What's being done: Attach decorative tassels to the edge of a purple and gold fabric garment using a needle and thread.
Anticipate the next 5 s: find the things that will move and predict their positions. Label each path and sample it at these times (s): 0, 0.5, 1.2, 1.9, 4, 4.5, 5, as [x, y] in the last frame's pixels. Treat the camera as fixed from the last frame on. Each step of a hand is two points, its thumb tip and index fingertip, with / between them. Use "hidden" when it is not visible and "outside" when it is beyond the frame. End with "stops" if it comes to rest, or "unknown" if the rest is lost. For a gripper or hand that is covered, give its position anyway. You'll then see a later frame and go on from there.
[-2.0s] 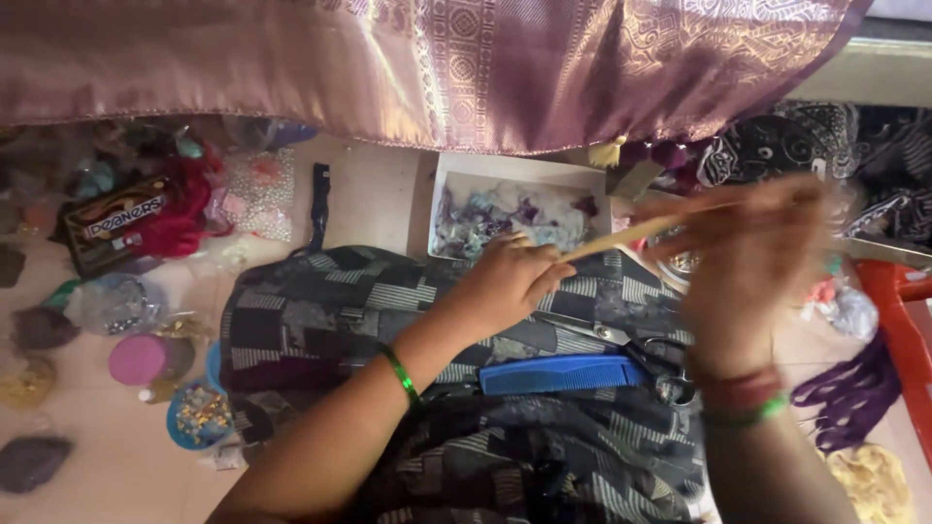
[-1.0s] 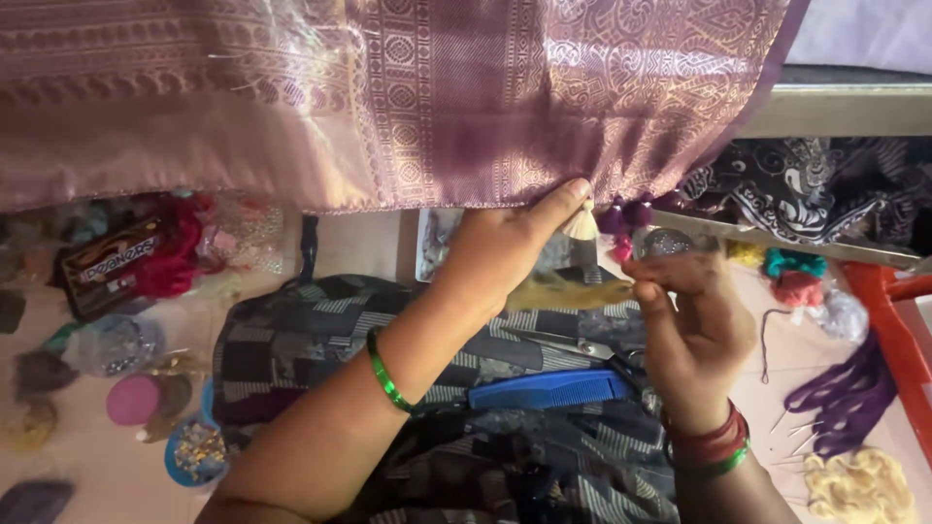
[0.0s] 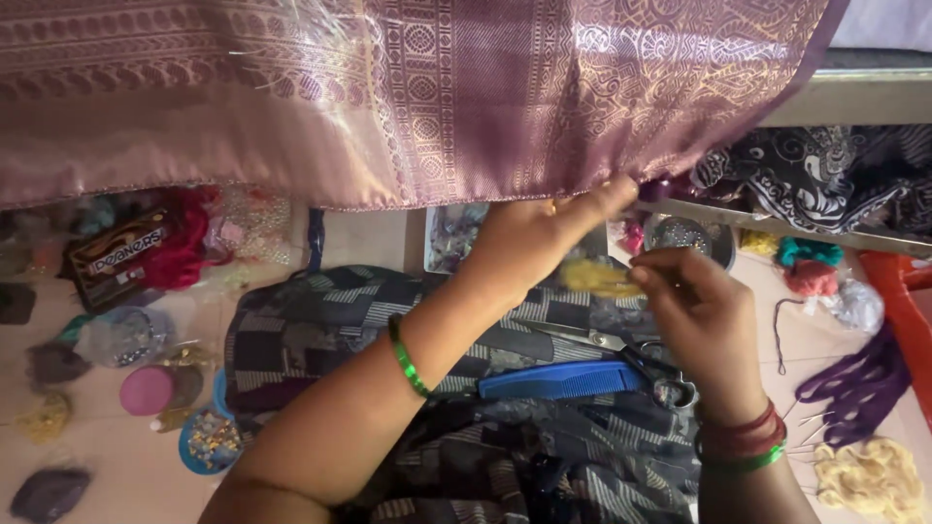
purple and gold fabric garment: [437, 96] [435, 89] [428, 101] [433, 99] [410, 108] stops
yellow thread bundle: [597, 278] [555, 260] [578, 259] [533, 265] hidden [517, 282] [508, 294]
black-handled scissors: [623, 349] [623, 349] [623, 349] [618, 352] hidden hidden [820, 261]
left hand: [618, 191]/[611, 227] [564, 221]/[573, 216] [570, 225]/[580, 216] [555, 185]/[581, 225] [592, 225]/[578, 229] [611, 215]/[563, 246] [619, 224]/[598, 240]
right hand: [640, 274]/[641, 265] [591, 242]/[587, 234] [606, 225]/[595, 226] [637, 381]/[635, 351] unknown

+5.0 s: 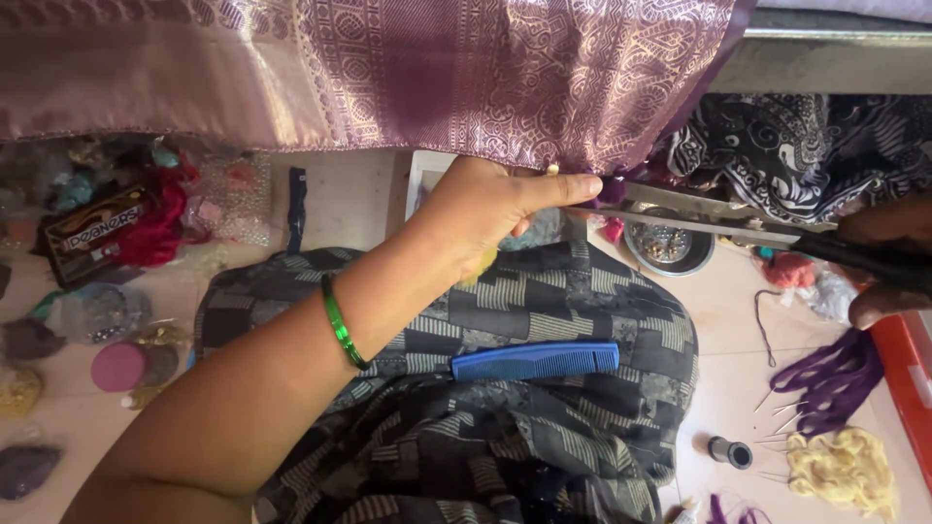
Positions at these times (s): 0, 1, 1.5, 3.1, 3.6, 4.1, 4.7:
purple and gold fabric garment: [393, 73] [390, 45] [395, 40] [390, 61] [409, 68] [383, 62] [399, 73]
yellow thread bundle: [482, 262] [489, 221] hidden [725, 109] [573, 267] [531, 206] [484, 245]
black-handled scissors: [794, 240] [597, 338] [552, 325] stops
left hand: [590, 190]/[571, 209] [493, 131]/[499, 205] [541, 182]/[563, 190] [561, 178]/[576, 172] [580, 201]/[593, 195] [521, 195]/[528, 187] [568, 152]/[546, 199]
right hand: [858, 322]/[864, 279] [624, 347]/[601, 324] [559, 191]/[567, 156] unknown

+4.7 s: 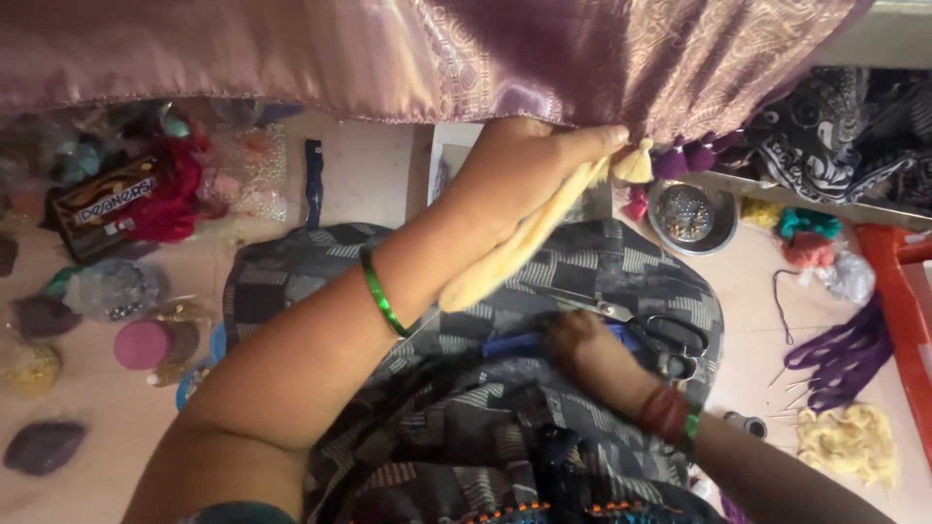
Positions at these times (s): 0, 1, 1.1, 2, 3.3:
purple and gold fabric garment: [444, 58] [440, 47] [436, 53] [423, 52] [438, 61]
yellow thread bundle: [524, 237] [568, 216] [568, 212] [576, 174] [587, 178]
blue plastic comb: [553, 342] [739, 248] [743, 182] [717, 197] [521, 306]
left hand: [617, 143]/[589, 191] [600, 137]/[595, 168] [602, 135]/[599, 165] [595, 130]/[592, 158] [587, 194]/[593, 188]
right hand: [556, 351]/[550, 341] [657, 255]/[646, 249] [677, 201]/[665, 192] [661, 191]/[638, 160] [619, 137]/[604, 144]

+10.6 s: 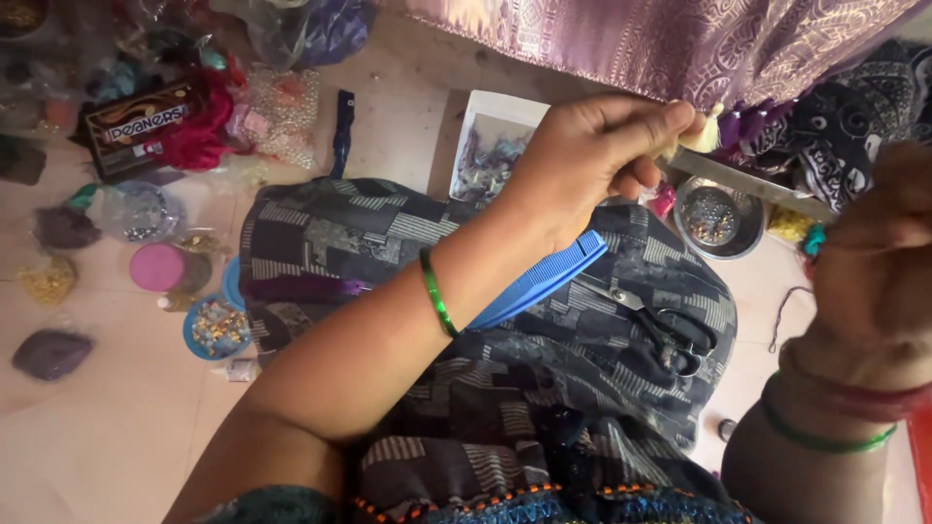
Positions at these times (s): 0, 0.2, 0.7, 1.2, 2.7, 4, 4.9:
purple and gold fabric garment: [641, 41] [637, 45] [558, 39] [500, 8] [486, 5] outside outside
yellow thread bundle: [663, 151] [612, 209] hidden hidden [631, 120] hidden [626, 106]
left hand: [674, 120]/[691, 123] [671, 127]/[687, 134] [655, 131]/[678, 129] [653, 127]/[668, 136] [632, 133]/[646, 119] [627, 121]/[625, 92] [626, 108]/[637, 87]
right hand: [910, 234]/[924, 209] [730, 174]/[753, 115] [651, 228]/[642, 133] [719, 281]/[740, 212] [632, 112]/[629, 82] [633, 49]/[637, 43] [640, 65]/[636, 52]

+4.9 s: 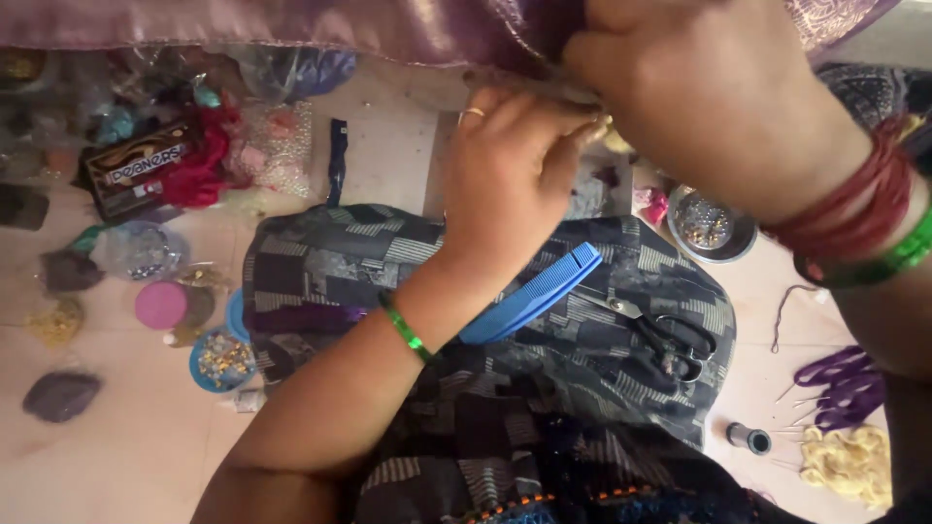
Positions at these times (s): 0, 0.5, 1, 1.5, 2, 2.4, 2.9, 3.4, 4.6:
purple and gold fabric garment: [459, 29] [486, 44] [486, 44] [491, 37] [488, 39] [489, 38] [495, 44] [508, 45] [502, 31]
yellow thread bundle: [594, 131] [598, 202] [610, 172] [602, 170] [593, 168] [605, 206] [616, 189] [625, 173] [622, 205]
left hand: [594, 133]/[602, 113] [631, 154]/[626, 142] [613, 138]/[608, 155] [629, 157]/[616, 155] [627, 171]/[629, 159] [625, 162]/[617, 156] [629, 193]/[640, 174] [652, 220]/[641, 184] [630, 133]/[613, 139]
right hand: [603, 94]/[598, 83] [670, 123]/[673, 118] [646, 140]/[642, 149] [639, 143]/[638, 137] [667, 159]/[669, 147] [655, 155]/[632, 131] [709, 108]/[696, 122] [665, 181]/[668, 170] [714, 184]/[676, 160]

